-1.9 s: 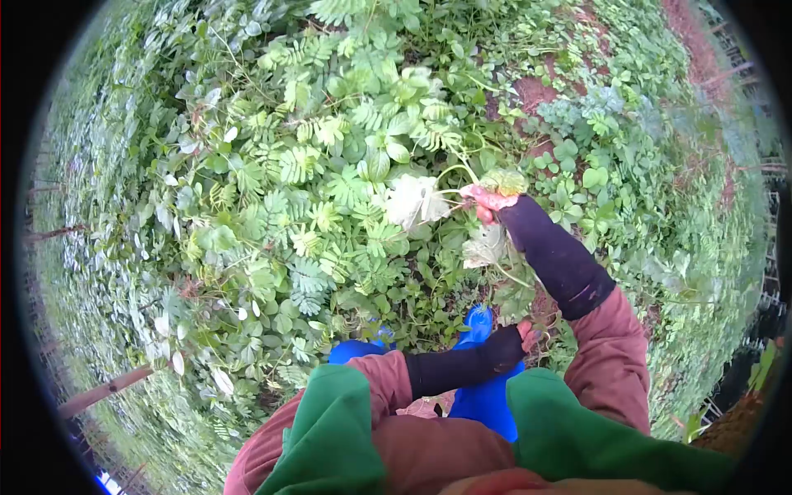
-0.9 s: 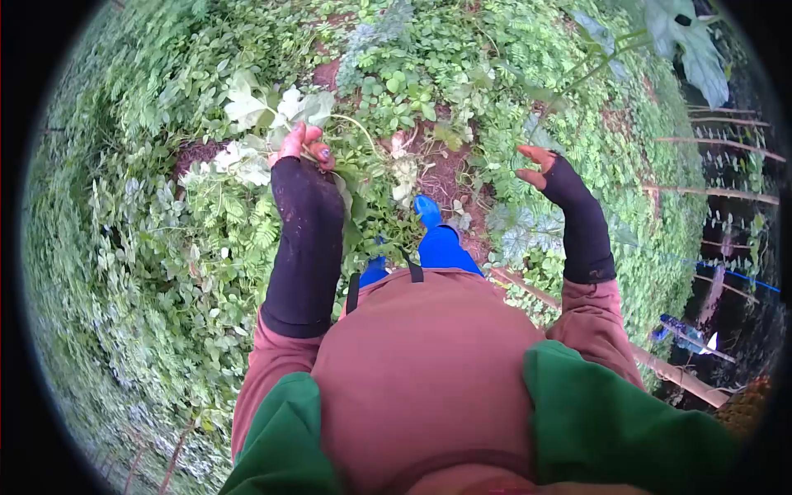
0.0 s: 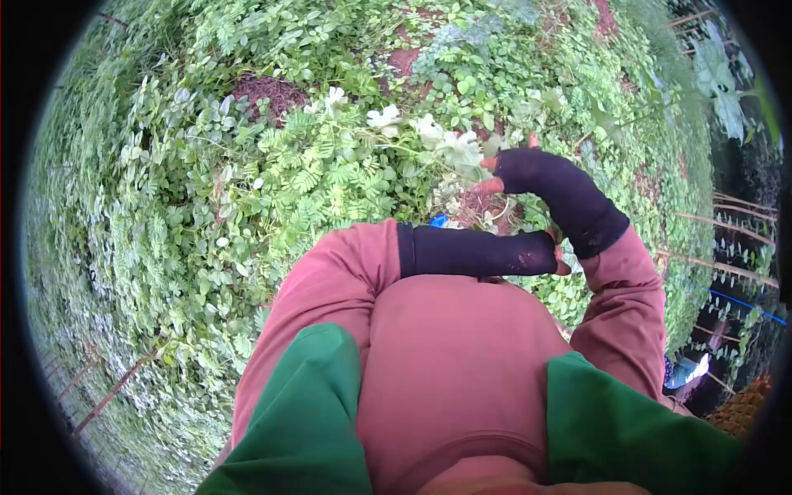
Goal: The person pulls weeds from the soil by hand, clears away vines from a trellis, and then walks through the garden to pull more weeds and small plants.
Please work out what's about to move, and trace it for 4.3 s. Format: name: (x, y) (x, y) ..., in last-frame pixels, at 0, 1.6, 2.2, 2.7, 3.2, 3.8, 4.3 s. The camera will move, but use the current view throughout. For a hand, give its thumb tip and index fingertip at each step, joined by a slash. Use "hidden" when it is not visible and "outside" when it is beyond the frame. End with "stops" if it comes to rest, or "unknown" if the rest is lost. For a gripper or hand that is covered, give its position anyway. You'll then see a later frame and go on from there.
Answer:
long gourd vine with pale leaves: (433, 139) (598, 40) (510, 182) (508, 131) (567, 103) (670, 78) hidden
left hand: (558, 276)/(559, 225) outside (542, 28)/(538, 37) (603, 79)/(601, 80) (600, 116)/(595, 117) (726, 68)/(726, 75) unknown
right hand: (485, 188)/(491, 162) (719, 115)/(708, 100) (549, 246)/(539, 252) (542, 147)/(538, 144) (584, 141)/(582, 125) (553, 109)/(549, 104) unknown

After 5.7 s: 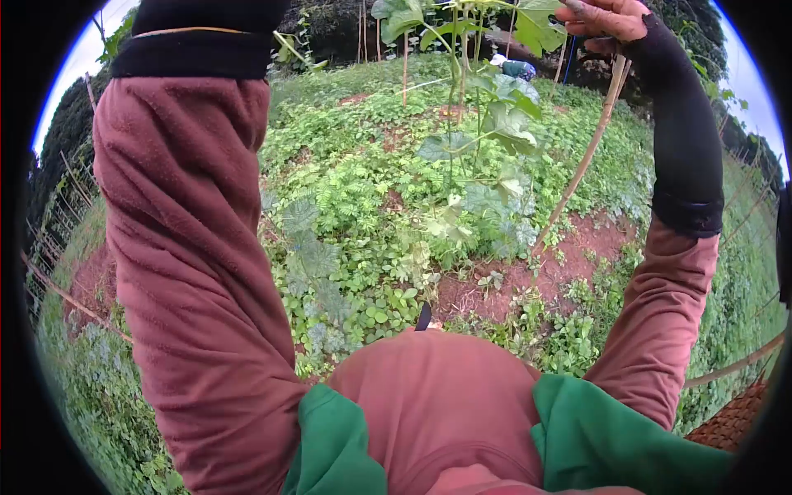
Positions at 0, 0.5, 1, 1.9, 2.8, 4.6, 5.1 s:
long gourd vine with pale leaves: (501, 118) (564, 213) (631, 231) (571, 110) (516, 62) hidden hidden
left hand: outside (413, 202)/(406, 187) (610, 100)/(596, 95) outside outside unknown
right hand: outside (702, 22)/(682, 13) (756, 188)/(749, 175) (641, 0)/outside outside unknown

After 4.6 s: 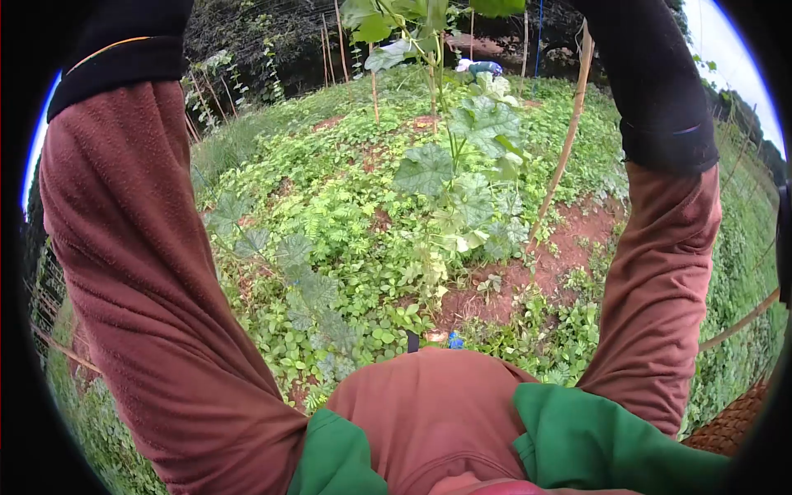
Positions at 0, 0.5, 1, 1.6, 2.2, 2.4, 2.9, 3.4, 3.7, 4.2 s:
long gourd vine with pale leaves: hidden hidden hidden (498, 95) (476, 45) (458, 34) (438, 20) (407, 2) (420, 8) (455, 37)

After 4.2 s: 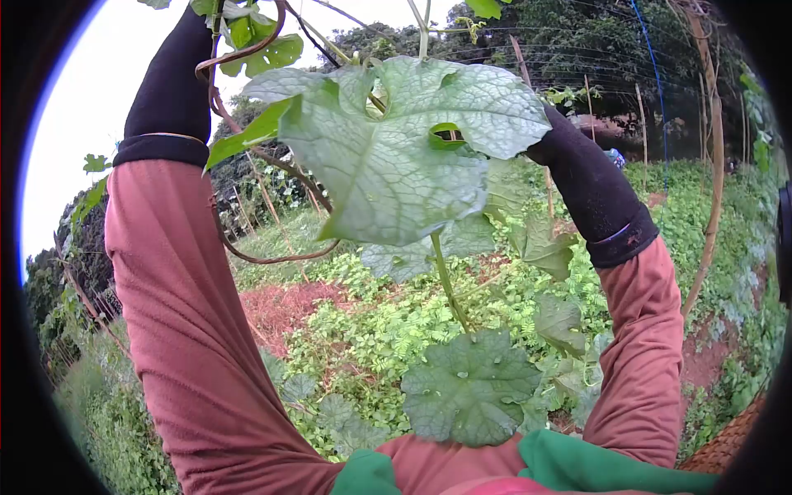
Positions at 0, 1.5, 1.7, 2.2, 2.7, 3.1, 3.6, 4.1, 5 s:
long gourd vine with pale leaves: (526, 217) (553, 386) stops
left hand: (227, 31)/(224, 18) outside outside unknown
right hand: (479, 114)/(468, 118) (608, 442)/(606, 443) (564, 483)/(563, 484) outside (489, 493)/(493, 492) outside outside outside outside

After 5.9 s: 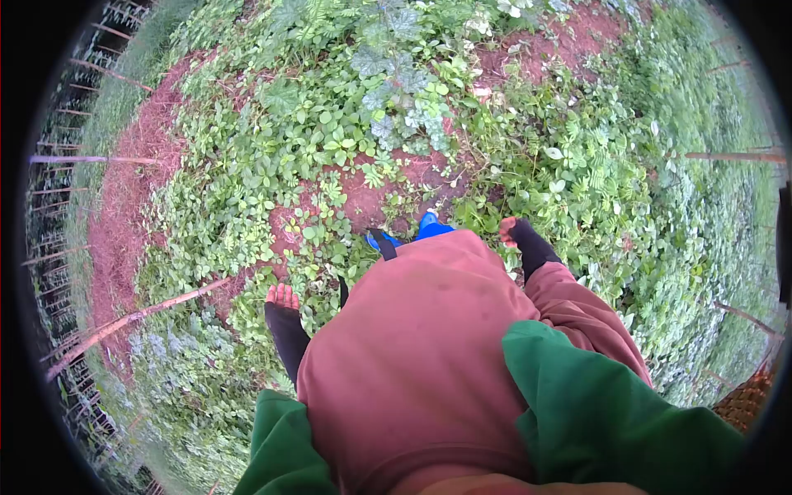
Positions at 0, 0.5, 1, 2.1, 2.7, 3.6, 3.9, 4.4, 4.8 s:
gourd vine with gray-green veined leaves: (394, 68) (394, 68) (394, 68) (394, 68) (394, 68) (394, 68) (394, 68) (400, 115) (398, 113)
small leafy green weed: hidden hidden hidden (456, 102) (545, 119) hidden hidden hidden hidden
left hand: (266, 291)/(271, 285) (286, 234)/(290, 231) (387, 136)/(387, 139) (387, 157)/(388, 148) (396, 158)/(397, 149) (406, 113)/(412, 109) (409, 146)/(415, 140) (391, 149)/(394, 142) (395, 129)/(395, 126)
right hand: (503, 225)/(503, 224) (503, 211)/(504, 220) (460, 146)/(477, 148) (457, 108)/(460, 105) (535, 124)/(540, 122) (429, 126)/(431, 114) (426, 119)/(432, 109) (426, 122)/(426, 117) (411, 125)/(412, 120)

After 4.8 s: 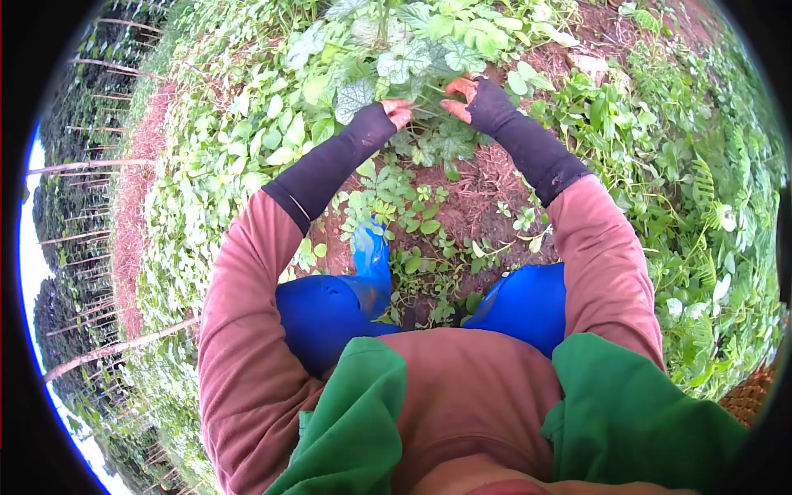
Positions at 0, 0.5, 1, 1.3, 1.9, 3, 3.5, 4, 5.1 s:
gourd vine with gray-green veined leaves: (396, 64) (394, 82) (377, 84) (373, 88) (409, 64) (413, 74) (406, 96) (417, 99) (374, 114)
left hand: (406, 115)/(409, 108) (352, 122)/(347, 108) (370, 148)/(378, 132) (369, 135)/(375, 144) (372, 136)/(374, 149) (291, 130)/(281, 158) (310, 211)/(311, 185) (407, 176)/(414, 171) (349, 148)/(361, 152)
right hand: (444, 105)/(448, 91) (390, 162)/(384, 150) (389, 119)/(386, 125) (386, 103)/(366, 128) (429, 95)/(414, 97) (471, 92)/(468, 102) (474, 140)/(474, 139) (420, 175)/(422, 177) (362, 205)/(360, 190)

